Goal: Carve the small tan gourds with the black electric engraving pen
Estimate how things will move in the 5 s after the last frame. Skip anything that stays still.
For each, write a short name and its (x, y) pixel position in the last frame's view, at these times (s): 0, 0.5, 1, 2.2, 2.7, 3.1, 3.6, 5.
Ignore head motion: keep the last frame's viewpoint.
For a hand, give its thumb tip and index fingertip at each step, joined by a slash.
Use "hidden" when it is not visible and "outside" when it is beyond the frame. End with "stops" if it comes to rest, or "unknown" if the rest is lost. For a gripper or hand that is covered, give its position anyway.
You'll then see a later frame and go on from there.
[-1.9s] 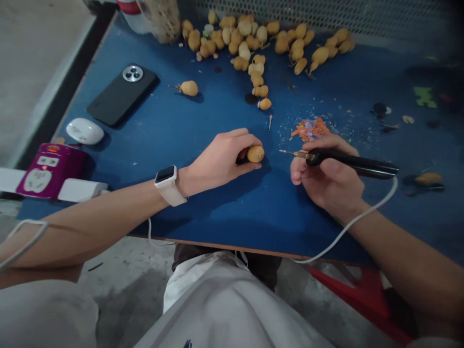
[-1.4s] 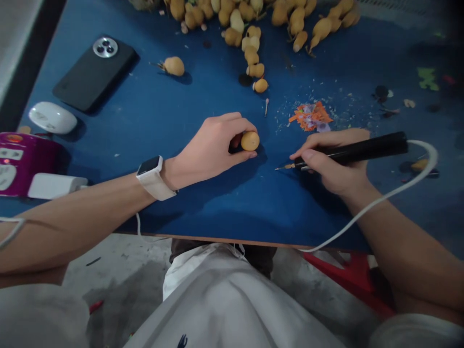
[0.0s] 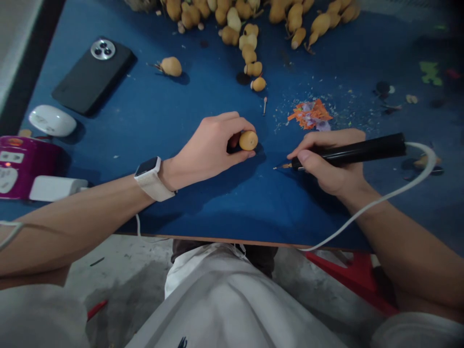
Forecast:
small tan gourd: (247, 140) (247, 142) (249, 150) stops
black electric engraving pen: (349, 154) (351, 143) (333, 154) stops
right hand: (284, 149)/(289, 167) (310, 129)/(293, 139) (278, 158)/(278, 149) (280, 148)/(277, 148) stops

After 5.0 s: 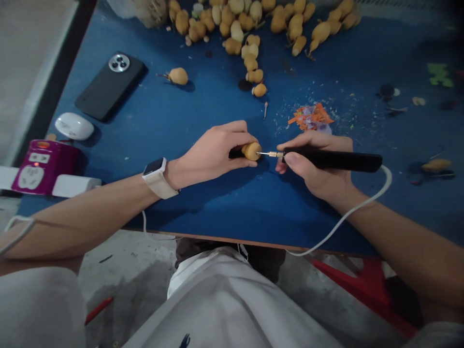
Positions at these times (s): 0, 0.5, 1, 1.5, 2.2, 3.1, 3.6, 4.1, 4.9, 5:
black electric engraving pen: (330, 159) (330, 166) (330, 169) (329, 169) (327, 176) (326, 183) (337, 167) (333, 152) (335, 147) (336, 148)
left hand: (254, 162)/(256, 153) (255, 161)/(257, 153) (253, 162)/(256, 153) (254, 162)/(257, 153) (254, 163)/(256, 154) (254, 163)/(256, 154) (261, 167)/(250, 152) (265, 156)/(252, 153) (261, 154)/(251, 148) (260, 155)/(252, 147)
right hand: (276, 151)/(277, 152) (273, 157)/(276, 154) (270, 160)/(275, 156) (271, 159)/(275, 156) (272, 167)/(272, 161) (268, 177)/(277, 163) (281, 158)/(282, 154) (293, 144)/(281, 145) (294, 138)/(306, 144) (294, 139)/(306, 144)

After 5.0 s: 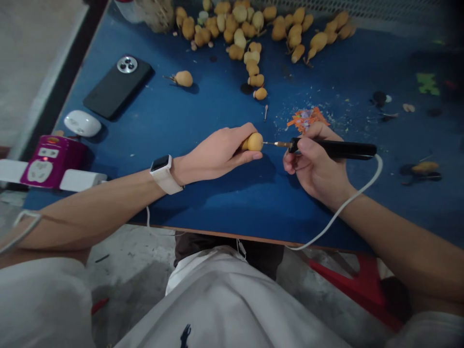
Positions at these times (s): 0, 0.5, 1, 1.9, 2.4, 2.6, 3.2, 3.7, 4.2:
right hand: (293, 139)/(304, 145) (293, 139)/(304, 145) (293, 138)/(304, 145) (291, 137)/(303, 144) (285, 138)/(303, 144) stops

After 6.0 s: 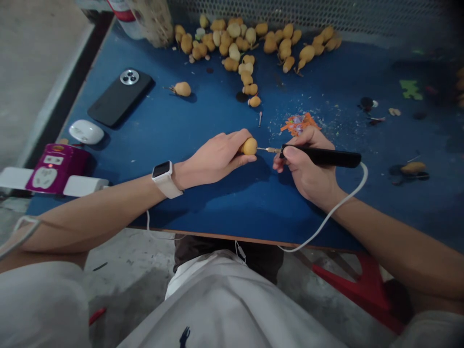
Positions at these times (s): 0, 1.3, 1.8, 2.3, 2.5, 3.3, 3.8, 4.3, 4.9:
small tan gourd: (249, 147) (243, 120) (243, 120) (243, 120) (243, 120) (248, 120) (251, 140) stops
black electric engraving pen: (319, 157) (308, 157) (309, 156) (305, 156) (306, 156) (319, 153) (315, 154) (312, 155) (315, 153)
white wireless earbud: hidden hidden hidden (126, 152) (104, 160) stops
right hand: (282, 147)/(294, 151) (267, 150)/(286, 152) (268, 149)/(287, 151) (267, 150)/(286, 152) (267, 150)/(285, 153) (281, 142)/(290, 140) (274, 144)/(278, 143) (268, 146)/(280, 146) (273, 142)/(282, 144)

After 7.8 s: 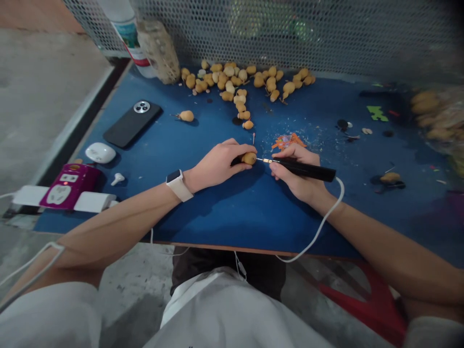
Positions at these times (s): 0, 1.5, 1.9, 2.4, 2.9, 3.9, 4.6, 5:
black electric engraving pen: (301, 169) (302, 160) (301, 159) (302, 156) (301, 156) (301, 158) (301, 161) (302, 162)
right hand: (261, 163)/(272, 162) (265, 157)/(274, 159) (266, 155)/(274, 158) (269, 155)/(274, 157) (270, 154)/(274, 157) (268, 154)/(273, 158) (262, 163)/(271, 160) (263, 161)/(274, 161)

